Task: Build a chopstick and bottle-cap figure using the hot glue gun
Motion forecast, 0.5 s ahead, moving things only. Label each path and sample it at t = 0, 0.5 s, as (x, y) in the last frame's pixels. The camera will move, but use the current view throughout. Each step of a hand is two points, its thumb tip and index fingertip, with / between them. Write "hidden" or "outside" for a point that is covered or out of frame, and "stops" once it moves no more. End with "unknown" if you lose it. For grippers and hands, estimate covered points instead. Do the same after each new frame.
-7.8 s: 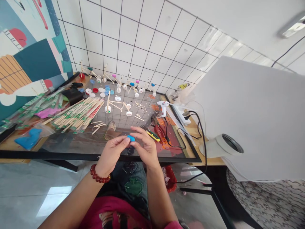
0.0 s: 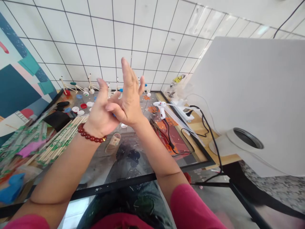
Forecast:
right hand: (101, 98)/(107, 68) (111, 85)/(114, 68)

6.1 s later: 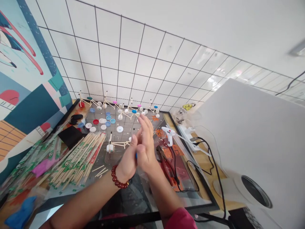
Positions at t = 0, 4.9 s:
small blue clay ball: (136, 155) (133, 149)
right hand: (135, 149)/(137, 118) (116, 151)/(139, 120)

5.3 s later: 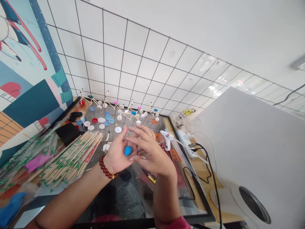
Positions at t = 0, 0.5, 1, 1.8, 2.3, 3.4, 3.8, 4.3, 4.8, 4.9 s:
small blue clay ball: (128, 151) (136, 137) (138, 137) (141, 139) (140, 140) (142, 140) (142, 140) (140, 140) (140, 136) (140, 136)
left hand: (127, 125)/(138, 134) (132, 125)/(137, 131) (137, 129)/(138, 135) (139, 132)/(142, 137) (145, 138)/(143, 140) (139, 137)/(140, 138) (139, 138)/(139, 138) (137, 137)/(138, 138) (137, 134)/(134, 131) (136, 134)/(134, 131)
right hand: (127, 157)/(124, 140) (136, 139)/(137, 136) (136, 138)/(134, 134) (136, 139)/(136, 136) (137, 140)/(134, 136) (135, 142)/(137, 136) (136, 143)/(135, 138) (136, 143)/(135, 138) (136, 140)/(137, 134) (135, 140)/(137, 134)

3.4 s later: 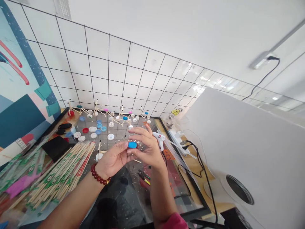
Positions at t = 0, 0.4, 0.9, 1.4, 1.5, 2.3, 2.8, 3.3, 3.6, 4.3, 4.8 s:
left hand: (129, 143)/(131, 144) (129, 143)/(130, 144) (127, 143)/(129, 144) (127, 140)/(124, 137) (126, 140)/(124, 138) (123, 135)/(124, 137) (126, 140)/(127, 142) (129, 142)/(130, 143) (130, 144)/(129, 144) (130, 141)/(129, 143) (135, 144)/(131, 141)

